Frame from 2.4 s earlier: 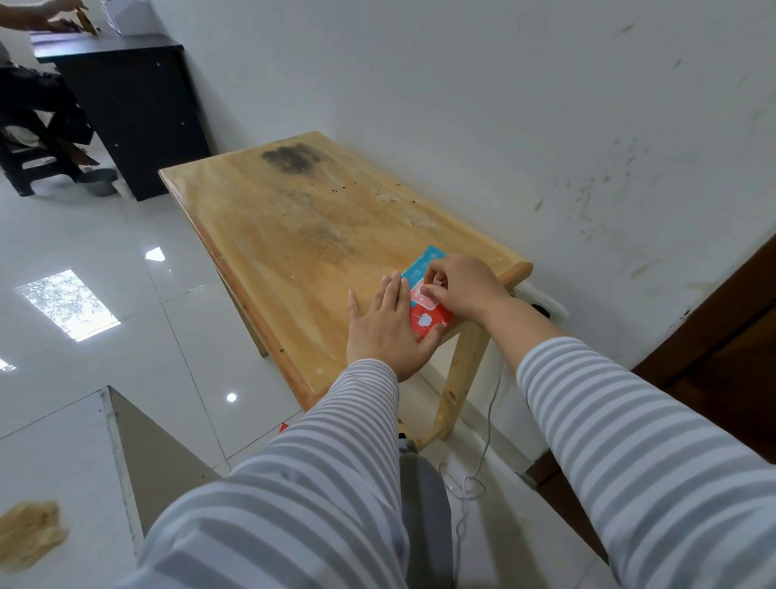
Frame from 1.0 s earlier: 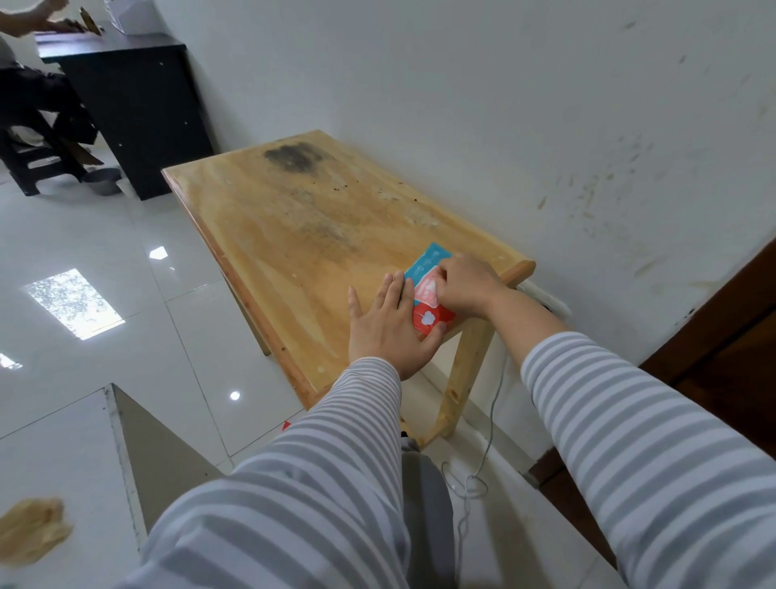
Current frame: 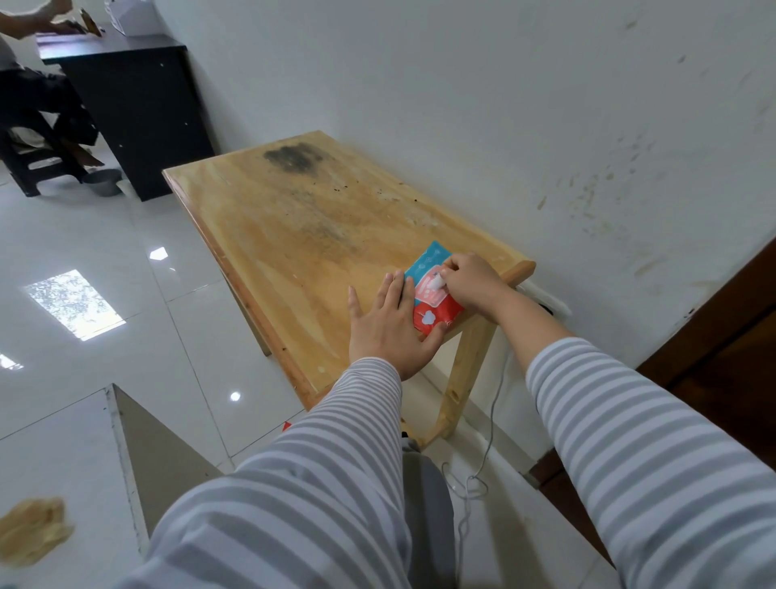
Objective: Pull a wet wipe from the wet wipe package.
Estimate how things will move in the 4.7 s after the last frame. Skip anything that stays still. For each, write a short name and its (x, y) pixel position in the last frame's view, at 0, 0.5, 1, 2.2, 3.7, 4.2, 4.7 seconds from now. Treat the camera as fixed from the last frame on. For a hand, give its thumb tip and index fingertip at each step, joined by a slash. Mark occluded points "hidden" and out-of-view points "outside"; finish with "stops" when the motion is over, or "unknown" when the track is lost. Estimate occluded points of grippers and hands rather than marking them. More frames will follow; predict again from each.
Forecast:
red and blue wet wipe package: (428, 291) (424, 292) (427, 293) (449, 296) (449, 293) (454, 295) (501, 334)
white wet wipe: (438, 279) hidden hidden (449, 279) hidden hidden (572, 253)
left hand: (442, 317)/(407, 270) (443, 315)/(406, 270) (441, 318)/(406, 271) (445, 312)/(436, 285) (442, 308)/(413, 260) (439, 312)/(412, 265) (553, 279)/(528, 256)
right hand: (445, 266)/(442, 280) (434, 275)/(432, 278) (430, 274)/(434, 277) (457, 262)/(454, 265) (470, 301)/(447, 270) (457, 311)/(428, 289) (569, 236)/(573, 208)

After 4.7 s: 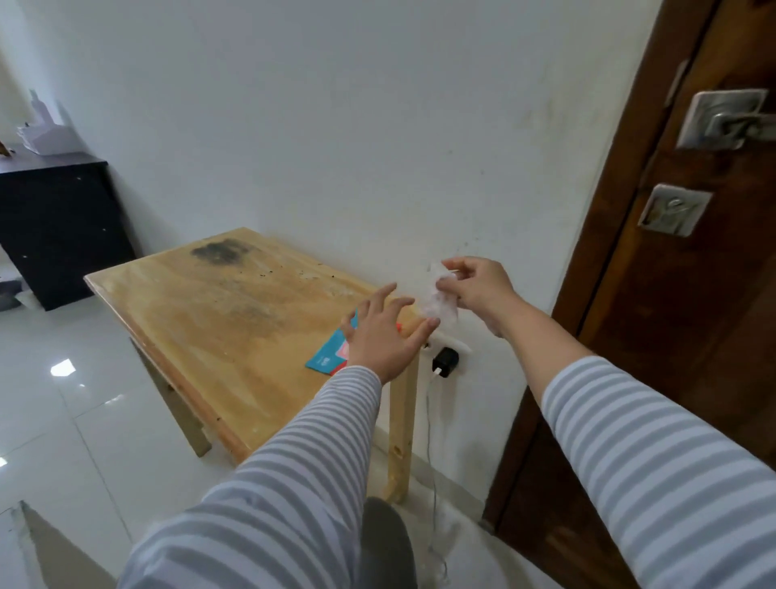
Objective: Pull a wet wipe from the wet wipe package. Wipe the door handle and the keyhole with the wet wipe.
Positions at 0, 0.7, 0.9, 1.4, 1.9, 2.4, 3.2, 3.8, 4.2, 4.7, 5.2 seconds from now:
white wet wipe: (441, 298) (616, 180) (658, 113) outside outside outside outside outside (727, 11) (742, 62) outside
left hand: (432, 318)/(416, 305) (579, 188)/(584, 193) (607, 123)/(601, 115) outside outside outside (705, 37)/outside (639, 107)/outside (632, 115)/outside (645, 122)/(686, 7) (656, 137)/(684, 13)
right hand: (435, 286)/(436, 267) (669, 137)/(670, 128) (733, 88)/(734, 71) outside outside outside outside outside outside outside/(748, 45) outside

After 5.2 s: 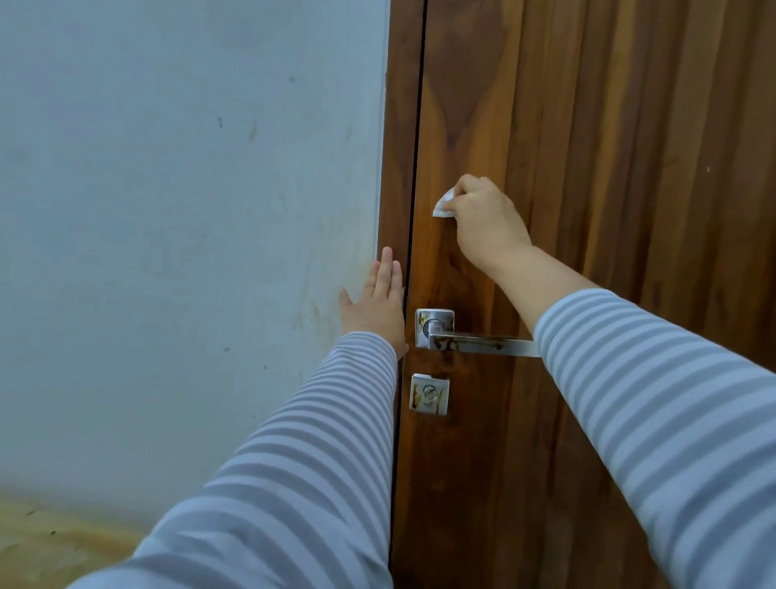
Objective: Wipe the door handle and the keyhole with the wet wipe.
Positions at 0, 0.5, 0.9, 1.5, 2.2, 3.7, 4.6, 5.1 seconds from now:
white wet wipe: (445, 205) (443, 227) (441, 270) (482, 314) (471, 243) (414, 303) (466, 304) (412, 302)
right hand: (467, 212)/(456, 205) (455, 226)/(442, 218) (451, 265)/(439, 263) (488, 303)/(474, 303) (483, 236)/(471, 232) (417, 296)/(408, 291) (481, 298)/(466, 296) (414, 305)/(428, 320)

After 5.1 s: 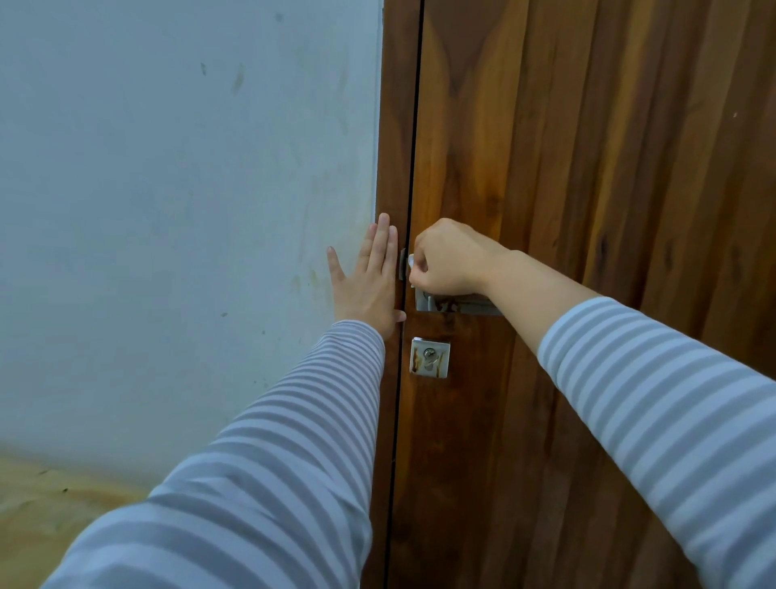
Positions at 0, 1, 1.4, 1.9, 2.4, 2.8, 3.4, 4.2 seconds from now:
white wet wipe: (412, 264) (425, 278) (470, 271) (429, 281) (427, 291) (467, 295) (428, 296) (512, 302)
left hand: (406, 309)/(387, 225) (403, 311)/(386, 225) (402, 311)/(385, 226) (403, 311)/(387, 227) (403, 311)/(386, 227) (403, 313)/(385, 229) (410, 345)/(388, 271) (420, 353)/(387, 272)
right hand: (414, 266)/(428, 282) (427, 261)/(421, 255) (475, 258)/(469, 258) (441, 268)/(422, 269) (444, 277)/(424, 286) (483, 275)/(463, 294) (446, 277)/(419, 290) (535, 286)/(510, 296)

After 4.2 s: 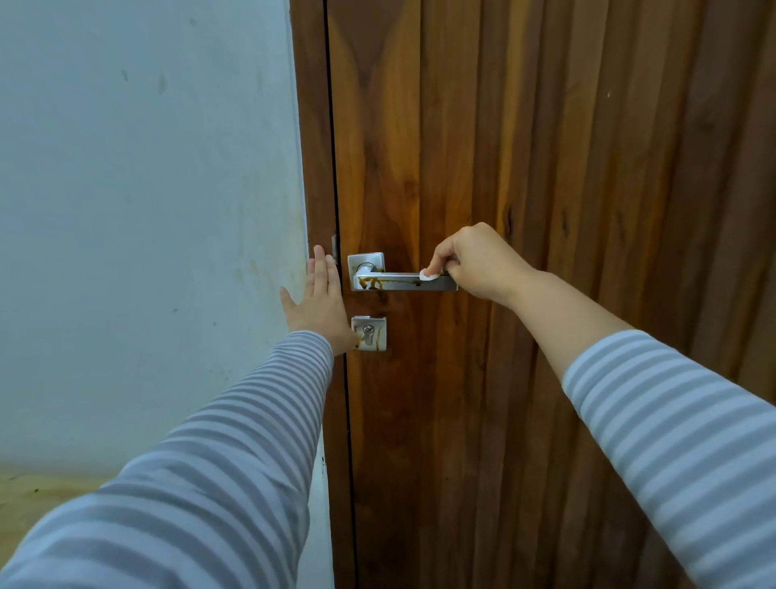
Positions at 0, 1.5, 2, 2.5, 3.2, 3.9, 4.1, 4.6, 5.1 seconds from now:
white wet wipe: (429, 274) (449, 285) (436, 273) (432, 282) (416, 280) (353, 285) (359, 318) (429, 306) (409, 295)
left hand: (362, 330)/(325, 258) (360, 333)/(328, 267) (359, 338)/(329, 267) (356, 337)/(328, 268) (360, 335)/(328, 267) (329, 338)/(326, 271) (334, 342)/(328, 275) (344, 343)/(328, 277) (357, 342)/(328, 276)
right hand: (447, 259)/(427, 270) (462, 270)/(457, 262) (445, 275)/(446, 259) (443, 279)/(445, 265) (425, 272)/(428, 264) (358, 280)/(364, 274) (372, 321)/(368, 314) (446, 307)/(442, 306) (414, 334)/(407, 288)

